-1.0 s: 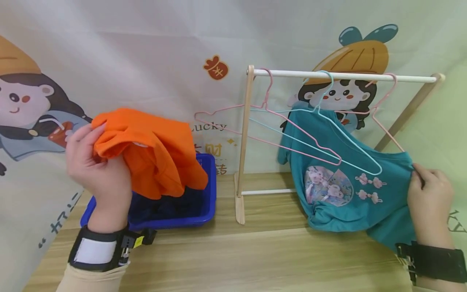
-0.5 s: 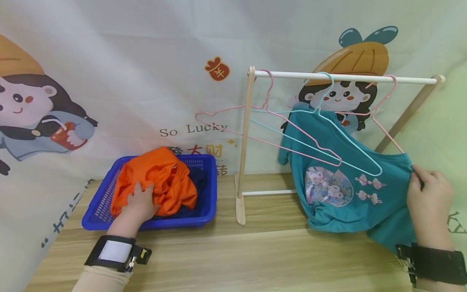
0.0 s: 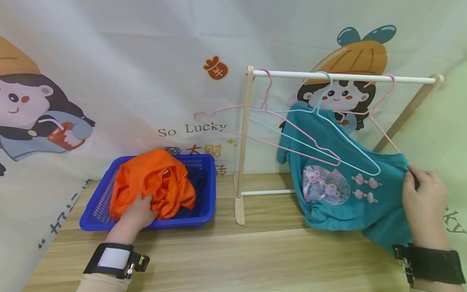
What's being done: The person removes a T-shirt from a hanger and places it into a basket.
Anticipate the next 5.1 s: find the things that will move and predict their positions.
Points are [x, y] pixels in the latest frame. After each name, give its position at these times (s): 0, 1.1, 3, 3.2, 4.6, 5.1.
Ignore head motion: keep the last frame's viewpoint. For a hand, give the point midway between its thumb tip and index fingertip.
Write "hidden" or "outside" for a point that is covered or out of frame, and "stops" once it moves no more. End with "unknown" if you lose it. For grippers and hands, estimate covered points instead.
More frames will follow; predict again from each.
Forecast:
teal printed T-shirt: [344, 177] [355, 171] hidden [354, 231] [250, 244] [252, 241]
light pink wire hanger: [369, 125] [380, 116] hidden [363, 203] [219, 225] [208, 217]
left hand: [156, 198] [187, 194] [201, 208] [204, 207] [211, 219] [194, 211]
right hand: [394, 166] [414, 160] unknown

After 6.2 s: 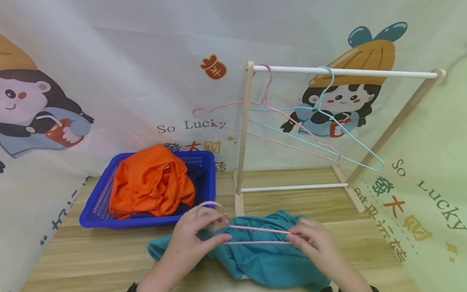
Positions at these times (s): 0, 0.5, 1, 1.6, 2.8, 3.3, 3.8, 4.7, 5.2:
light pink wire hanger: [232, 233] [251, 223] [279, 218] [332, 192] hidden hidden hidden [364, 125] [366, 124]
left hand: [224, 220] [206, 219] [196, 214] [215, 215] [240, 255] [239, 256] [239, 256] [239, 256] [233, 251]
right hand: [278, 231] [299, 224] [322, 225] [359, 222] unknown

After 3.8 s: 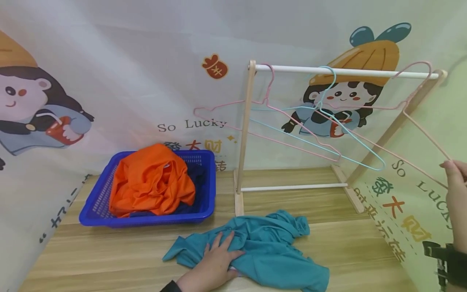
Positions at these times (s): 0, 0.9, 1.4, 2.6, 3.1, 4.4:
teal printed T-shirt: [255, 250] [255, 250] [256, 250] [245, 239] [196, 182] [177, 181]
left hand: [239, 256] [238, 256] [233, 251] [218, 212] [164, 148] [199, 184]

